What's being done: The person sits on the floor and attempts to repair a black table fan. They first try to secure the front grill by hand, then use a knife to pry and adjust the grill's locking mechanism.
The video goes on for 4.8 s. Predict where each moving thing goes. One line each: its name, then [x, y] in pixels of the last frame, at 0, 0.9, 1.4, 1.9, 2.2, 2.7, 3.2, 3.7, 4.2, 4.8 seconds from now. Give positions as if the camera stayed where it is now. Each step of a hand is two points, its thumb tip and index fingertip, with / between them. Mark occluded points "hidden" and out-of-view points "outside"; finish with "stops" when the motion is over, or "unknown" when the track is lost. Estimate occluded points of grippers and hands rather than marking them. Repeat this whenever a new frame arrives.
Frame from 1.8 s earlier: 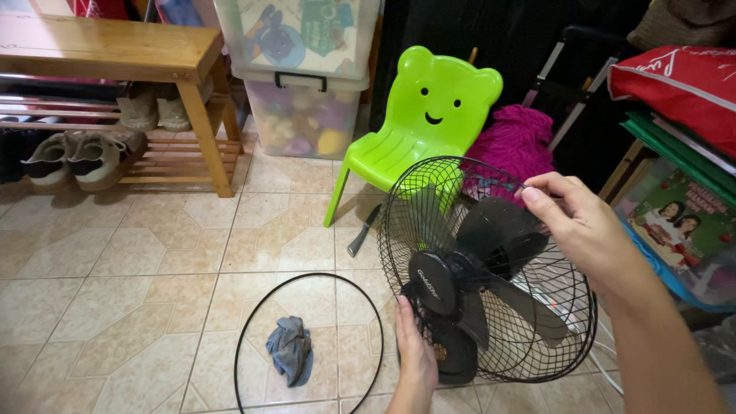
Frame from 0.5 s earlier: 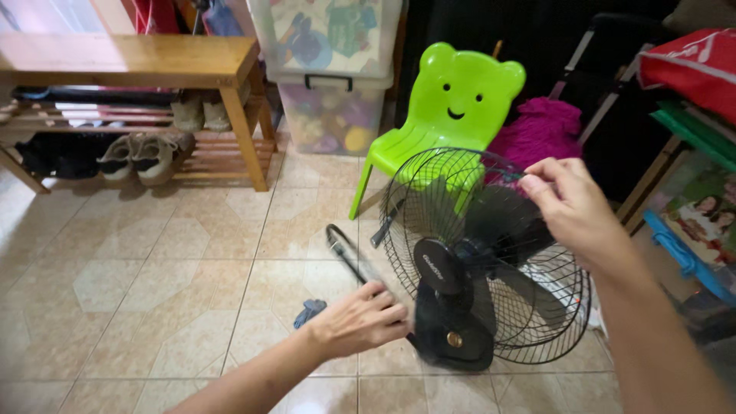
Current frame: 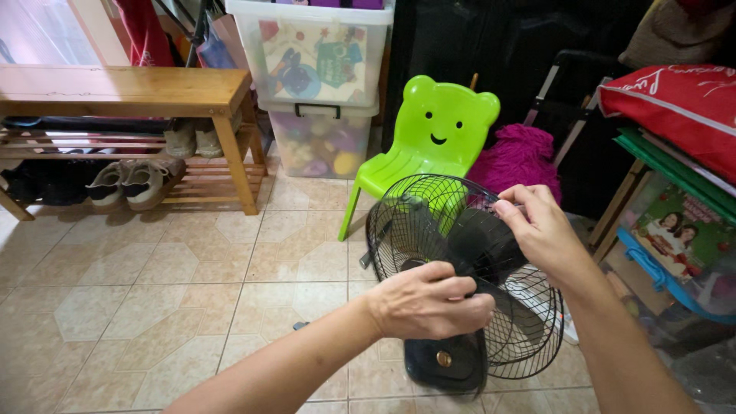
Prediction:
black plastic retaining ring: [435, 287] [466, 298] [460, 306] [462, 272] [463, 271] [469, 271] [470, 277] [466, 274] stops
left hand: [467, 316]/[478, 316] [544, 290]/[541, 277] [541, 278]/[533, 257] [453, 233]/[401, 217] [361, 302]/[375, 320] [382, 291]/[410, 287] [387, 296]/[409, 294] [385, 298]/[407, 298] [384, 300]/[410, 295] [383, 297]/[413, 292]
right hand: [499, 205]/[499, 203] [505, 204]/[499, 205] [501, 208]/[498, 214] [496, 208]/[494, 213] [498, 205]/[495, 209] [502, 201]/[515, 170] [484, 202]/[500, 192] [483, 187]/[482, 157] [494, 187]/[492, 157] [480, 189]/[465, 167]

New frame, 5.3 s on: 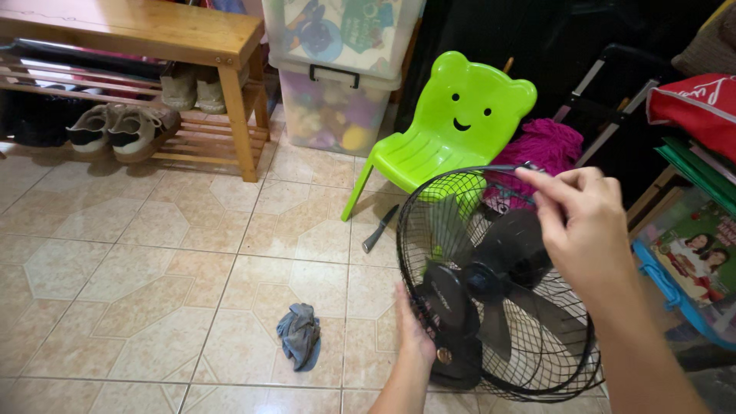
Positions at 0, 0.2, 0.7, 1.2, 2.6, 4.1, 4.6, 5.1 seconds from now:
black plastic retaining ring: [497, 279] [499, 279] [500, 278] [505, 278] [505, 280] [511, 274] [507, 276] [504, 279]
black wire front fan grill: [488, 290] [487, 287] [489, 287] [491, 288] [498, 301] [500, 290] [488, 286] [489, 286]
right hand: [535, 194]/[521, 171] [543, 194]/[531, 171] [536, 196]/[534, 170] [544, 197]/[540, 171] [550, 189]/[554, 163] [534, 248]/[545, 195] [557, 214]/[552, 189] [542, 192]/[551, 178]

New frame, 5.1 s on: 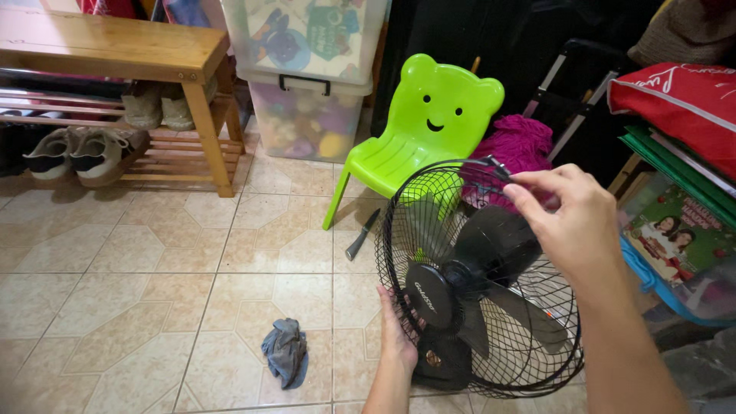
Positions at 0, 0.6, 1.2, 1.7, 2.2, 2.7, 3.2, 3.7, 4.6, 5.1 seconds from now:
black plastic retaining ring: [483, 276] [501, 281] [497, 282] [493, 281] [496, 282] [486, 279] stops
left hand: [377, 287]/[410, 281] [376, 290]/[405, 288] [375, 291]/[402, 295] [377, 290]/[406, 294] [379, 294]/[407, 295] [376, 295]/[405, 294] [379, 294]/[407, 290] [381, 295]/[406, 297] [386, 297]/[407, 302] [384, 300]/[408, 294]
right hand: [509, 189]/[516, 174] [571, 216]/[565, 192] [553, 234]/[549, 209] [555, 224]/[562, 187] [546, 225]/[545, 192] [590, 279]/[593, 246] [588, 292]/[591, 269] [566, 239]/[573, 220] [480, 175]/[491, 168] [473, 189]/[480, 172]

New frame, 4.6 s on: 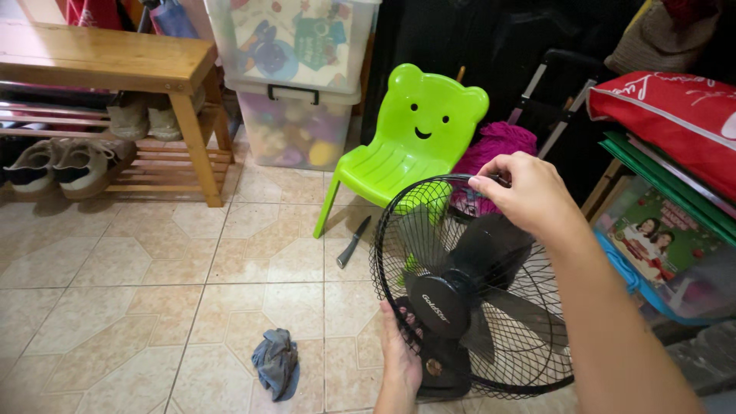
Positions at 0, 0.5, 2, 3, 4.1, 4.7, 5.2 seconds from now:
left hand: [382, 305]/[403, 310] [379, 308]/[404, 302] [388, 298]/[399, 300] [385, 305]/[385, 296] [379, 304]/[387, 299] [383, 294]/[393, 295] [378, 295]/[385, 291]
right hand: [472, 183]/[482, 176] [465, 196]/[471, 180] [471, 187]/[465, 174] [474, 190]/[464, 179] [482, 190]/[463, 180] [476, 193]/[473, 183] [479, 192]/[477, 183]

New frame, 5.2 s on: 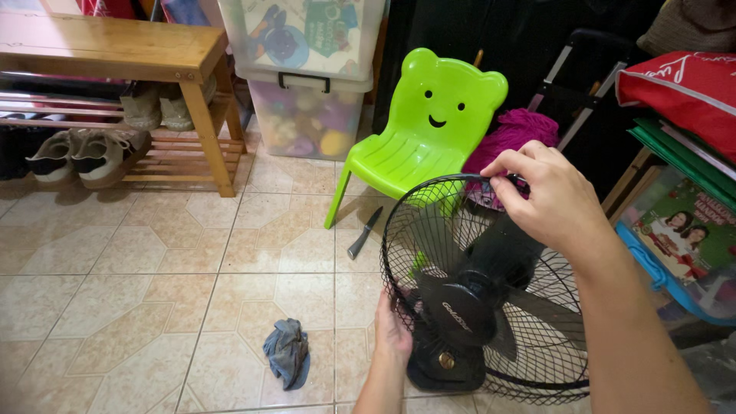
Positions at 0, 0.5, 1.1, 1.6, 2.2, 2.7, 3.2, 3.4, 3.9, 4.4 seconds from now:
black plastic retaining ring: [488, 282] [490, 282] [494, 282] [503, 275] [499, 278] [498, 277] [503, 279] stops
black wire front fan grill: [482, 292] [484, 295] [486, 293] [495, 299] [490, 290] stops
left hand: [387, 287]/[395, 283] [372, 283]/[400, 278] [376, 269]/[395, 261] [377, 270]/[392, 263] [376, 270]/[393, 259] [388, 274]/[393, 268] [383, 268]/[391, 267] [383, 268]/[393, 267] [384, 270]/[398, 273] [397, 314]/[424, 306]
right hand: [495, 183]/[493, 174] [498, 190]/[498, 177] [555, 159]/[549, 148] [597, 236]/[598, 232] [569, 212]/[578, 202] [564, 200]/[568, 190] [545, 267]/[567, 222] [536, 312]/[561, 229] [533, 274]/[574, 206] [539, 267]/[578, 207]

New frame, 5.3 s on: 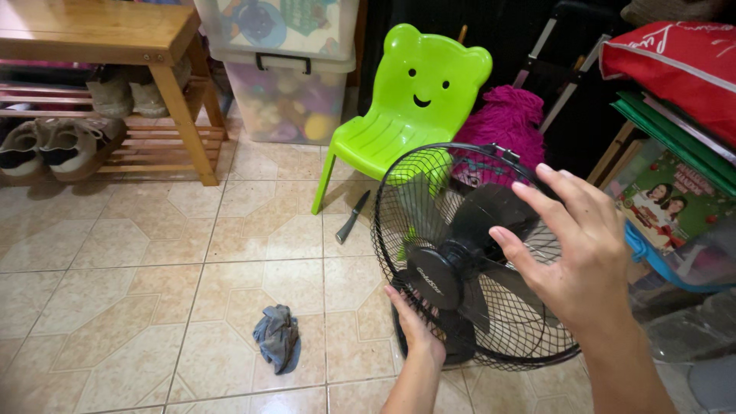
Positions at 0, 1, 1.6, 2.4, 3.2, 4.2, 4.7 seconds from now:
right hand: [497, 230]/[521, 185] [560, 330]/[599, 280] [534, 336]/[555, 302] [579, 245]/[575, 226] [571, 265]/[563, 234] [587, 260]/[595, 239] [608, 269]/[599, 226]

